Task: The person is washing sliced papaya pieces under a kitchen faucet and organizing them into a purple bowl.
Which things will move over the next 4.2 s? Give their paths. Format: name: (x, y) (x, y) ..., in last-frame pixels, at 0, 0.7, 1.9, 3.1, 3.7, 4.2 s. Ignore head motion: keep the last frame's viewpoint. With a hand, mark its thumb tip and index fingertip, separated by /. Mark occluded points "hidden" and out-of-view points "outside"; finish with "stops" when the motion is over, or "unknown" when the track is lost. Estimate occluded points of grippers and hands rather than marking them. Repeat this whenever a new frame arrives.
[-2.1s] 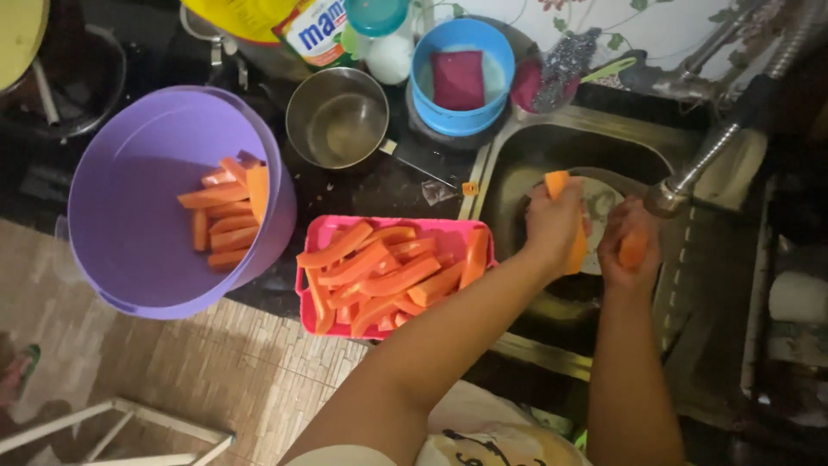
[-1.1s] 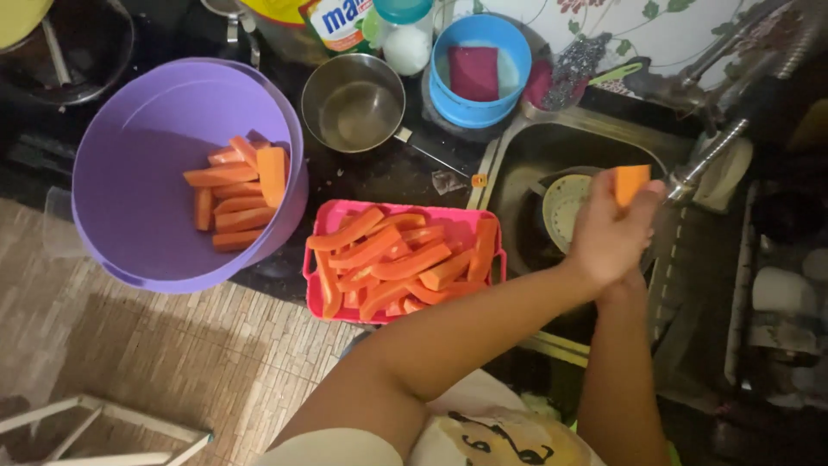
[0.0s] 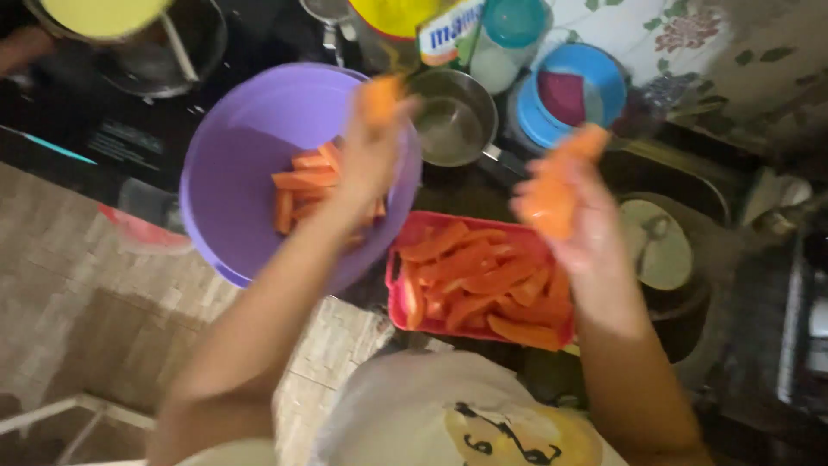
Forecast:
broad pale orange papaya slice: (379, 104) (339, 222) stops
long papaya slice: (559, 181) (301, 230) stops
curved papaya slice: hidden hidden hidden (658, 258) (662, 246) (665, 235)
reddish papaya slice: hidden hidden hidden (665, 268) (666, 280) (684, 281)
left hand: (413, 133)/(410, 112) (384, 251)/(387, 217) (438, 248)/(444, 220) (704, 240)/(685, 229) (731, 205)/(702, 211) (691, 200)/(674, 211)
right hand: (563, 168)/(544, 168) (443, 172)/(443, 149) (552, 259)/(564, 233) (649, 244)/(663, 234) (689, 257)/(670, 255) (700, 246)/(701, 251)

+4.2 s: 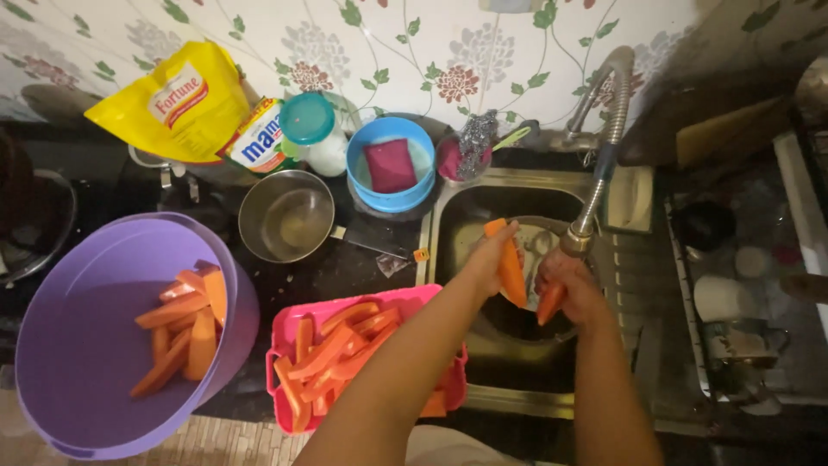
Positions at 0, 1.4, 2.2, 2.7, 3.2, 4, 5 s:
curved papaya slice: (508, 265) (564, 291) (251, 328) (153, 340) stops
reddish papaya slice: (551, 300) (571, 361) (202, 334) (216, 350) (216, 350) (216, 350) hidden
curved orange papaya slice: (292, 392) (292, 392) (292, 392) (292, 392) (284, 387) (292, 373) (511, 308)
reddish papaya slice: hidden hidden hidden hidden (312, 339) (547, 294) (542, 293)
left hand: (520, 225)/(514, 238) (595, 313)/(584, 280) (178, 336)/(151, 315) (255, 435)/(254, 417) (291, 404)/(278, 381) (301, 399)/(275, 381) (503, 310)/(513, 310)
right hand: (543, 266)/(548, 271) (576, 290)/(565, 349) (152, 321)/(173, 297) (244, 319)/(243, 305) (300, 352)/(301, 348) (539, 268)/(550, 254) (556, 254)/(543, 249)

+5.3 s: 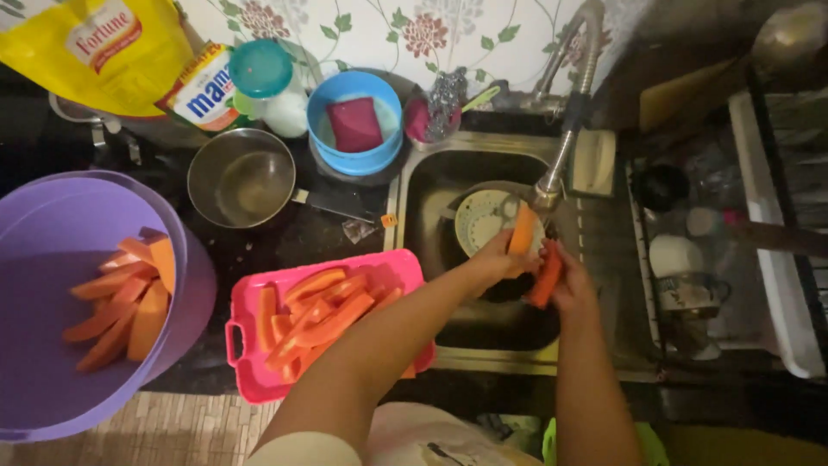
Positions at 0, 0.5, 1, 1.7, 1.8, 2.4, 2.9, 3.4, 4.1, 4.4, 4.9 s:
curved orange papaya slice: (521, 233) (521, 251) (485, 268) (476, 281) (483, 282) (455, 279) (63, 307) (104, 320) stops
reddish papaya slice: (547, 274) (530, 271) (519, 264) (497, 253) (488, 249) (469, 254) (50, 274) (92, 297) (133, 318) stops
tapered papaya slice: hidden hidden hidden hidden hidden hidden hidden hidden hidden (399, 340) (439, 325)
orange papaya slice: hidden hidden hidden hidden hidden hidden (373, 326) (387, 321) (403, 277) (396, 274) (516, 251)
left hand: (538, 251)/(531, 238) (535, 231)/(531, 220) (480, 236)/(492, 246) (500, 239)/(484, 253) (510, 243)/(501, 254) (473, 221)/(470, 226) (17, 244)/(45, 252) (165, 276)/(116, 250) (392, 333)/(389, 335) (392, 328)/(388, 337) (425, 328)/(433, 309)
right hand: (559, 241)/(544, 241) (541, 234)/(530, 245) (531, 221)/(540, 236) (489, 268)/(494, 265) (492, 273)/(501, 269) (541, 272)/(563, 242) (366, 366)/(373, 292) (383, 348)/(381, 307) (398, 307)/(396, 284) (396, 290)/(395, 260) (511, 216)/(511, 231)

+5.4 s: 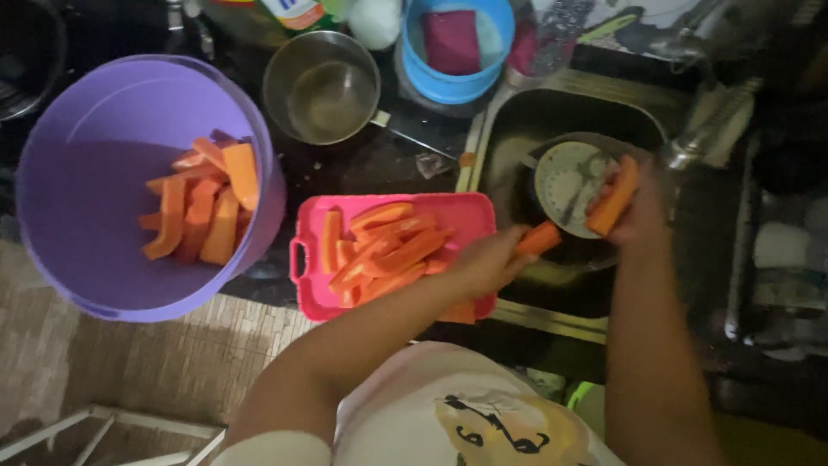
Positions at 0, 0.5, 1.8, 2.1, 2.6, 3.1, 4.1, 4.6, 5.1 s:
tapered papaya slice: (537, 239) (597, 196) (547, 188) (565, 190) (542, 185) (164, 162) (207, 226) stops
orange papaya slice: (613, 197) (637, 256) (627, 183) (621, 192) (593, 213) (412, 155) (249, 224) stops
left hand: (532, 261)/(529, 233) (640, 189)/(625, 179) (550, 149)/(530, 151) (566, 155)/(548, 156) (534, 138)/(524, 144) (179, 158)/(141, 138) (396, 282)/(402, 236) (403, 286)/(399, 230) (387, 306)/(366, 278)
right hand: (638, 155)/(611, 176) (652, 212)/(639, 224) (642, 168)/(637, 167) (628, 175)/(626, 177) (590, 188)/(586, 184) (375, 130)/(390, 107) (474, 267)/(481, 244) (450, 263)/(452, 244) (414, 255)/(412, 240)

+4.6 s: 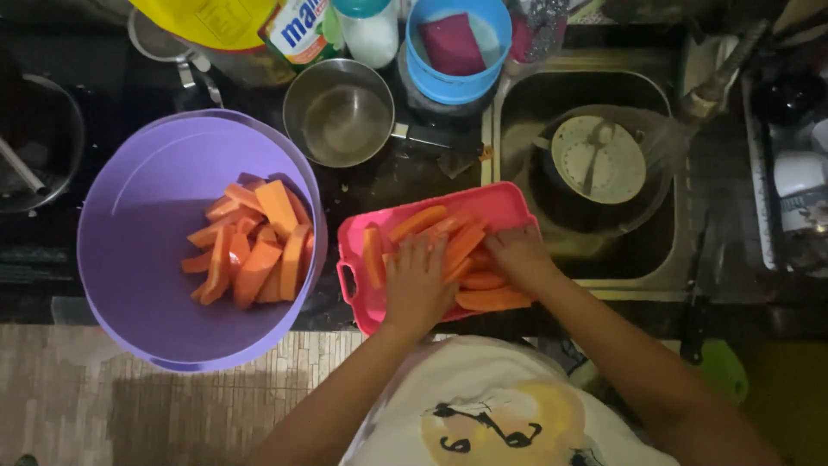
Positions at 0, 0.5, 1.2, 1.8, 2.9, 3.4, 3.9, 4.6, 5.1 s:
long curved papaya slice: hidden (411, 261) (415, 262) (416, 255) (619, 172) (629, 165) (590, 155) (576, 187) (622, 190)
thick papaya slice: hidden (474, 243) (537, 184) (641, 150) (645, 205) (631, 205) (602, 208) (631, 176) (640, 200)
left hand: (456, 286)/(444, 233) (442, 309)/(416, 287) (455, 288)/(434, 273) (426, 276)/(428, 272) (671, 150)/(656, 125) (649, 120)/(626, 124) (592, 113)/(564, 122) (571, 150)/(554, 161) (618, 139)/(615, 154)
right hand: (490, 256)/(487, 238) (461, 255)/(455, 242) (524, 206)/(529, 193) (667, 119)/(637, 127) (677, 165)/(652, 175) (668, 161)/(647, 163) (632, 155)/(604, 170) (644, 133)/(642, 143) (639, 165)/(628, 161)

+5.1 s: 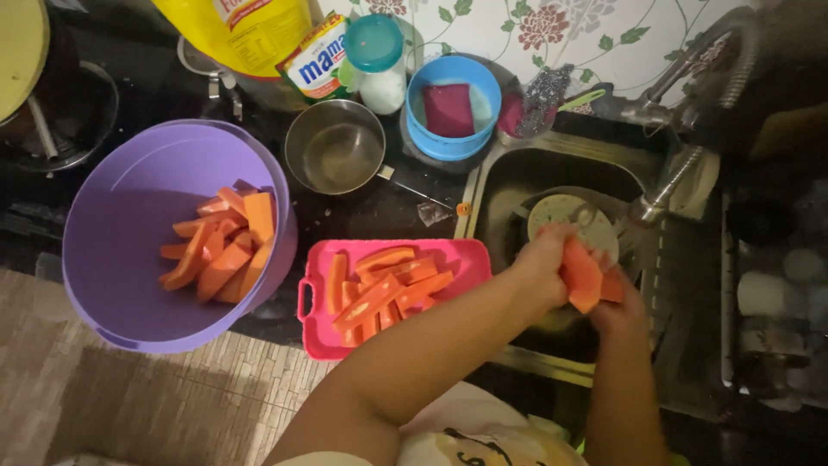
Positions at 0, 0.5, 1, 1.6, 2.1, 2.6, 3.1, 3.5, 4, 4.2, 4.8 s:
long curved papaya slice: (581, 273) (526, 256) (194, 242) (185, 279) stops
thick papaya slice: (611, 287) (600, 278) (301, 220) (235, 212) stops
wide papaya slice: hidden hidden hidden hidden hidden (375, 288) (379, 293) (427, 265) (576, 247) (589, 247) (582, 220)
short papaya slice: hidden hidden hidden hidden (442, 307) (435, 304) (479, 279) (599, 249) (610, 277) (607, 278) (570, 275)
left hand: (581, 225)/(579, 237) (519, 217)/(524, 227) (202, 232)/(159, 217) (321, 337)/(323, 318) (382, 316)/(367, 282) (383, 310)/(362, 283) (379, 313)/(367, 289) (438, 290)/(417, 281) (616, 240)/(597, 212) (598, 197)/(604, 219) (614, 184)/(583, 191)
right hand: (608, 253)/(597, 247) (607, 258)/(599, 252) (253, 224)/(256, 209) (223, 210)/(230, 191) (444, 318)/(458, 292) (438, 297)/(446, 292) (484, 270)/(481, 260) (609, 222)/(598, 225) (617, 239)/(608, 260) (623, 238)/(605, 250) (579, 230)/(560, 243)

